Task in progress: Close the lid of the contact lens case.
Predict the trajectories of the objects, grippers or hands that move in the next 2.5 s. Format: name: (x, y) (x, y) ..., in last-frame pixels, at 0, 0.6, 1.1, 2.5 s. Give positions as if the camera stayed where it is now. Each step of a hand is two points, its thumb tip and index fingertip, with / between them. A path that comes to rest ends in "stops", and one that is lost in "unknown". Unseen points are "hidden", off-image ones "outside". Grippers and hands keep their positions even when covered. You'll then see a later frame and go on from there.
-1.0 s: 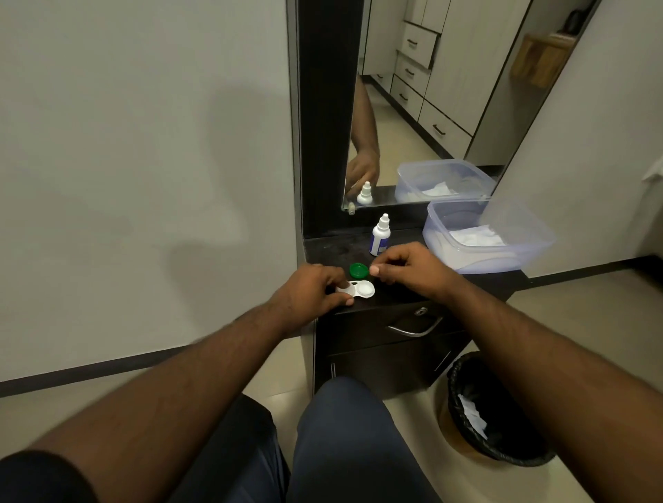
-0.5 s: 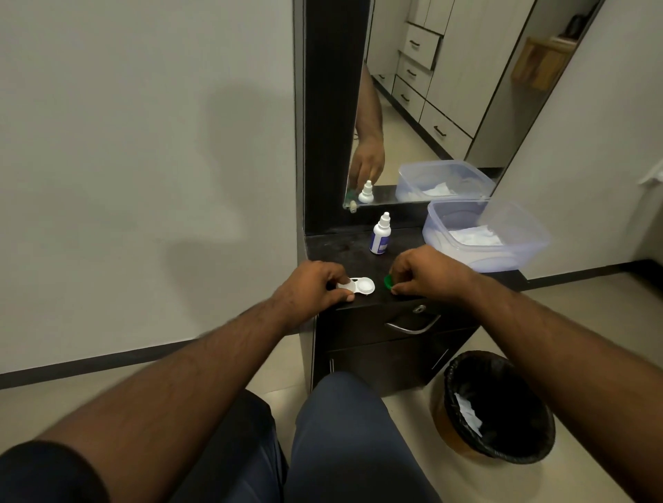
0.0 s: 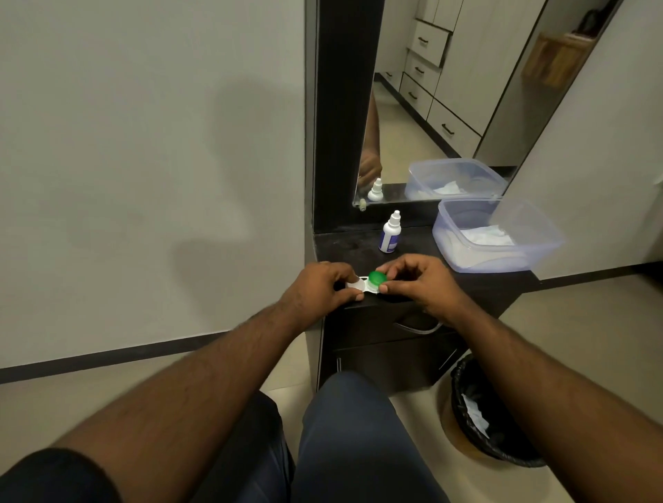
right hand: (383, 293)/(386, 280) (372, 295)/(375, 280) (373, 296)/(377, 279) (369, 295)/(371, 271)

